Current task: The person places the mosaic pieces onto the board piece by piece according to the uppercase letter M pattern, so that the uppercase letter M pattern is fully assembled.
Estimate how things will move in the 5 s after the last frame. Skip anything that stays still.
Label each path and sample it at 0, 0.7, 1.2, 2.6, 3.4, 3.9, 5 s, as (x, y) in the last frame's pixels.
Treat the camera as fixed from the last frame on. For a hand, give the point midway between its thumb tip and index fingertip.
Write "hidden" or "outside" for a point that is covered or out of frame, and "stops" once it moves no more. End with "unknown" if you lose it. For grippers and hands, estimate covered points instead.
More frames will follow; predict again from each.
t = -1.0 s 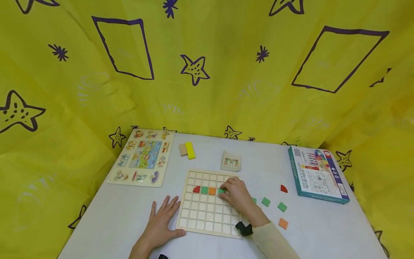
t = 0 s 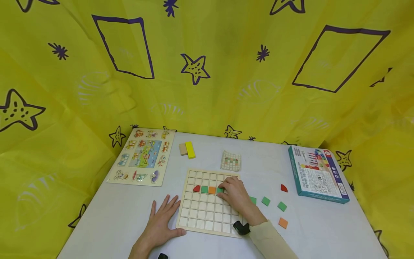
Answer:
red quarter-circle tile: (284, 189) (284, 189) (284, 189) (284, 188) (283, 187) (280, 185) (253, 181)
right hand: (220, 192) (225, 189) (243, 184) (284, 189) (285, 189) (282, 187) (255, 183)

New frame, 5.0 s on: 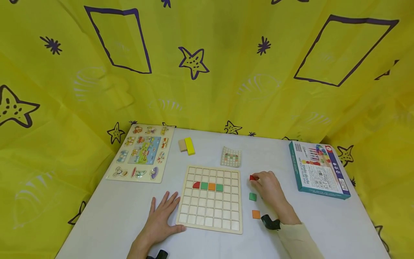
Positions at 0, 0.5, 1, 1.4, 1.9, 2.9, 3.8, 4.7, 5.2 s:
red quarter-circle tile: (254, 178) (242, 181) (231, 185) (229, 186) stops
right hand: (255, 180) (242, 184) (232, 188) (230, 190) (229, 190) (229, 190) (254, 187) (256, 197) (255, 198)

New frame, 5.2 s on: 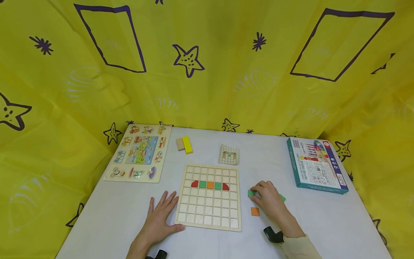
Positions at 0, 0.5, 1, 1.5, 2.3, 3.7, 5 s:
green square tile: (251, 194) (251, 192) (245, 187) (235, 185) (218, 186) (197, 191) (194, 191)
right hand: (254, 195) (253, 194) (247, 189) (237, 186) (219, 188) (198, 194) (196, 192)

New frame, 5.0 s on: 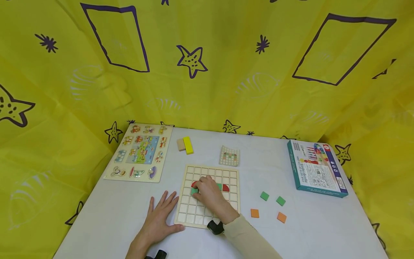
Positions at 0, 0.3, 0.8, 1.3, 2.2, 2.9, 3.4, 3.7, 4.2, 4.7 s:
green square tile: (265, 196) (265, 196) (265, 196) (265, 196) (265, 196) (265, 195) (258, 191) (252, 188) (234, 186) (219, 189)
right hand: (196, 193) (196, 193) (204, 189) (232, 184) (266, 192) (267, 197) (260, 192) (254, 190) (235, 188) (220, 191)

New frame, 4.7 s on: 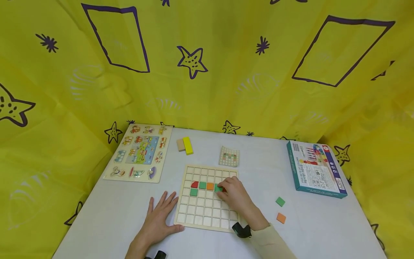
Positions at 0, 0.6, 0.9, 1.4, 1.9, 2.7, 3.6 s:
green square tile: (219, 189) (212, 192) stops
right hand: (220, 191) (212, 195) (211, 195) (210, 195) (214, 192) (245, 188) (272, 194)

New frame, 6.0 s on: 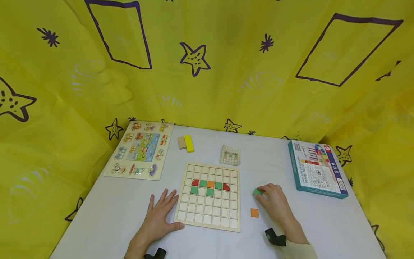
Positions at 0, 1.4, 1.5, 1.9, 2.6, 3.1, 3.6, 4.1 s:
green square tile: (257, 192) (227, 193) stops
right hand: (260, 194) (229, 195) (228, 196) (228, 196) (234, 193) (256, 192) (263, 203) (256, 212)

